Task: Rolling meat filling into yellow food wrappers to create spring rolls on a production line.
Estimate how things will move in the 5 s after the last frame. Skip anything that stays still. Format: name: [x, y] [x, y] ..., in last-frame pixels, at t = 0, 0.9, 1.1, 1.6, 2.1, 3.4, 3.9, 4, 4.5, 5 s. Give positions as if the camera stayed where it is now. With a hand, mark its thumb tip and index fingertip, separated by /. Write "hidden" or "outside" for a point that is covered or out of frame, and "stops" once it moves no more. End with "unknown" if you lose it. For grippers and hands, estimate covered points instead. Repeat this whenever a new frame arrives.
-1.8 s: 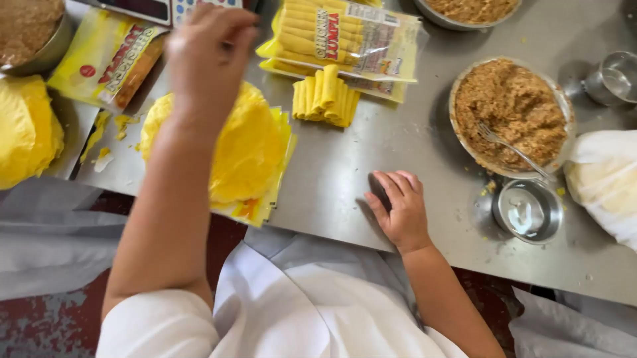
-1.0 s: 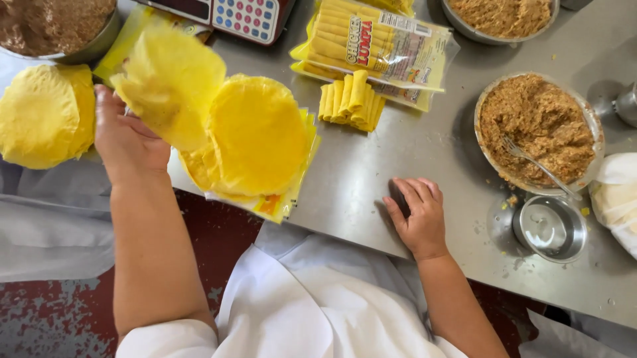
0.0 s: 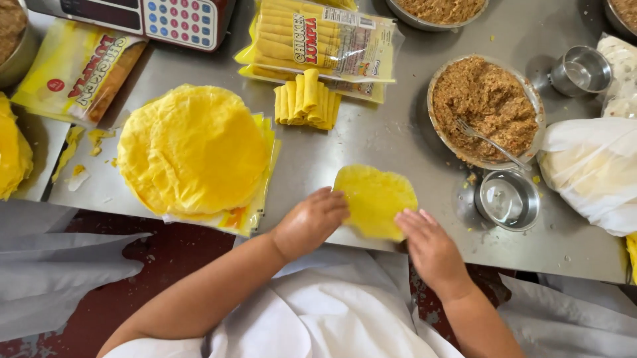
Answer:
metal fork: [492, 143] [492, 143] [492, 143] [488, 141] [517, 127] [409, 226] [408, 223] [405, 221] [488, 152] [500, 141]
left hand: [344, 219]/[349, 213] [346, 230]/[348, 225] [347, 229]/[350, 225] [346, 231]/[348, 228] [346, 229]/[349, 228] [344, 227]/[346, 224] [345, 226]/[346, 224] [346, 227]/[347, 224] [361, 225]/[357, 222] [372, 217]/[371, 198]
right hand: [408, 236]/[392, 220] [375, 208]/[385, 172] [353, 212]/[360, 174] [505, 151]/[508, 153] [539, 136]/[535, 132] [430, 232]/[425, 230] [427, 231]/[424, 228] [421, 229]/[418, 226] [504, 180]/[507, 162] [374, 218]/[381, 198]

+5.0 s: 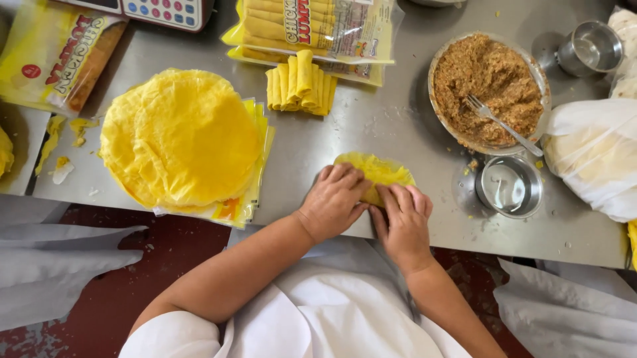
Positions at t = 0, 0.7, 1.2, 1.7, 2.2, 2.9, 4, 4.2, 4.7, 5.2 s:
yellow spring roll wrapper: [374, 182] [374, 181] [368, 179] [376, 176] [376, 180] [378, 169] [380, 160] [374, 174] [347, 184] [338, 97]
left hand: [369, 206]/[368, 187] [352, 193]/[350, 191] [358, 199]/[357, 191] [368, 197]/[370, 193] [367, 193]/[367, 184] [370, 174]/[369, 168] [375, 165]/[377, 153] [365, 179]/[367, 167] [285, 159]/[283, 131] [234, 137]/[231, 131]
right hand: [371, 207]/[379, 186] [396, 206]/[394, 195] [378, 211]/[368, 195] [374, 210]/[368, 193] [369, 202]/[379, 178] [394, 183]/[386, 175] [379, 167]/[385, 152] [370, 183]/[379, 167] [345, 190]/[345, 178] [344, 104]/[348, 91]

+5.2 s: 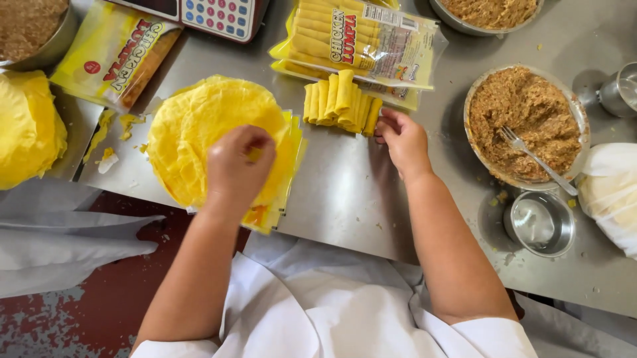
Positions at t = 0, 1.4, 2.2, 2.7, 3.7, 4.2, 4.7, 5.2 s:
metal fork: [538, 160] [538, 160] [538, 160] [525, 157] [544, 162] [435, 242] [424, 231] [536, 170]
yellow spring roll wrapper: [231, 139] [392, 213] stops
portion of meat filling: hidden hidden hidden hidden [514, 141] [386, 229] stops
left hand: [272, 148]/[270, 141] [376, 243]/[378, 224] [369, 265]/[371, 200] [365, 239]/[373, 237] [366, 241]/[368, 240] [361, 242]/[360, 240] [363, 243]/[362, 240] [377, 235]/[382, 232]
right hand: [378, 124]/[382, 111] [514, 226]/[530, 214] [410, 193]/[436, 159] [536, 172]/[537, 174] [565, 181]/[565, 176] [465, 256]/[458, 250] [439, 243]/[435, 239] [543, 200]/[556, 181]

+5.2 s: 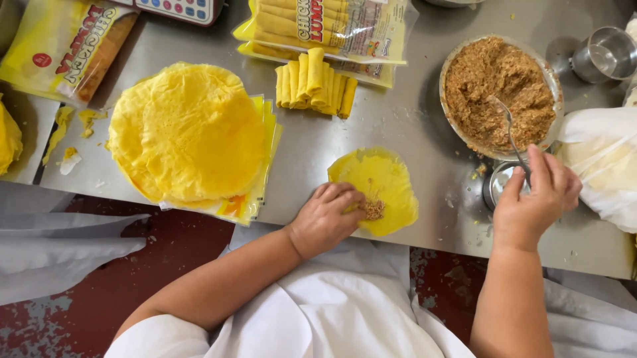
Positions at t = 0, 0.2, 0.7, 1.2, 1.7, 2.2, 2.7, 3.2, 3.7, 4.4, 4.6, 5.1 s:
yellow spring roll wrapper: [374, 191] [386, 183] [374, 181] [375, 179] [376, 175] [379, 177] [380, 168] [381, 162] [381, 155] [382, 144] [376, 144] [354, 95]
left hand: [359, 216]/[365, 213] [373, 179]/[369, 172] [359, 210]/[358, 199] [349, 198]/[347, 194] [361, 196]/[366, 182] [371, 198]/[376, 190] [376, 182]/[373, 167] [371, 166]/[370, 167] [368, 144]/[366, 145] [365, 133]/[368, 128] [372, 172]/[380, 152] [246, 190]/[239, 173]
right hand: [521, 168]/[532, 149] [431, 189]/[433, 173] [377, 216]/[379, 202] [396, 213]/[395, 199] [377, 215]/[376, 212] [383, 210]/[386, 181] [386, 195]/[384, 182] [396, 176]/[388, 164] [400, 156]/[396, 151] [403, 151]/[401, 137] [377, 154]/[379, 137] [359, 103]/[367, 88]

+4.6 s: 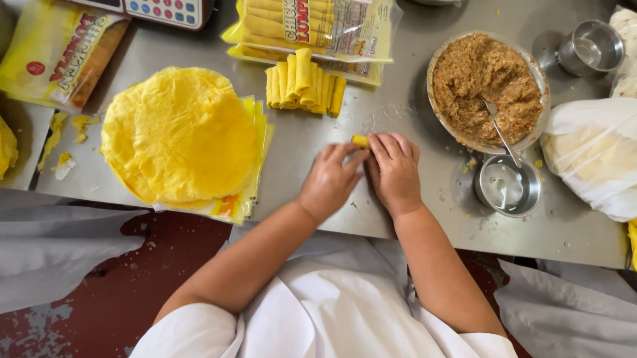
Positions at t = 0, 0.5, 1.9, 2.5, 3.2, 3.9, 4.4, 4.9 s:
yellow spring roll wrapper: [364, 142] [341, 96] stops
yellow spring roll wrapper: hidden [195, 135] [358, 192] [360, 190] [363, 201] [362, 224] [367, 230] [386, 215]
yellow spring roll wrapper: hidden hidden [359, 191] [360, 189] [364, 199] [365, 216] [369, 217] [370, 209]
left hand: [361, 170]/[369, 150] [237, 191]/[230, 175] [136, 108]/[142, 92] [378, 239]/[377, 222] [361, 210]/[355, 208] [372, 218]/[376, 220] [350, 204]/[362, 192] [377, 190]/[375, 190]
right hand: [366, 153]/[367, 136] [346, 103]/[355, 88] [399, 202]/[398, 187] [390, 230]/[402, 212] [388, 229]/[392, 220] [395, 226]/[397, 218] [404, 226]/[403, 213] [414, 204]/[393, 202]

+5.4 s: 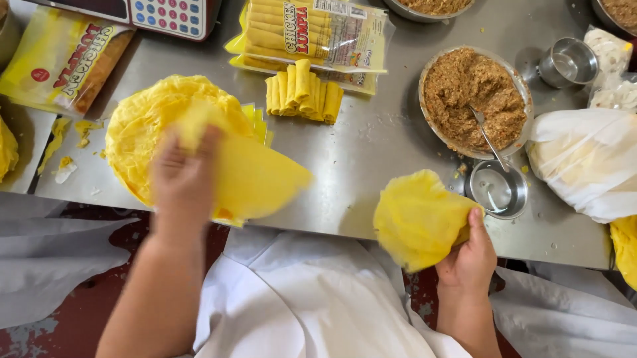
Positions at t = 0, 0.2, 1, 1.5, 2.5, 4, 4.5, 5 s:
metal fork: [489, 138] [489, 138] [489, 138] [489, 138] [511, 116] [497, 147] [484, 156] [386, 209]
yellow spring roll wrapper: [420, 220] [391, 222] [353, 186] [349, 192] stops
yellow spring roll wrapper: [247, 171] [174, 104] [178, 132] stops
left hand: [210, 127]/[212, 129] [207, 119]/[187, 97] [353, 234]/[345, 224] [351, 224]/[335, 166] [332, 220]/[334, 216] [329, 224]/[329, 219] stops
right hand: [479, 210]/[460, 198] [416, 204]/[408, 193] [480, 190]/[477, 192] [339, 193]/[347, 155] [522, 125]/[516, 116] [521, 159]/[518, 153] [501, 176]/[499, 168] [408, 216]/[402, 213]

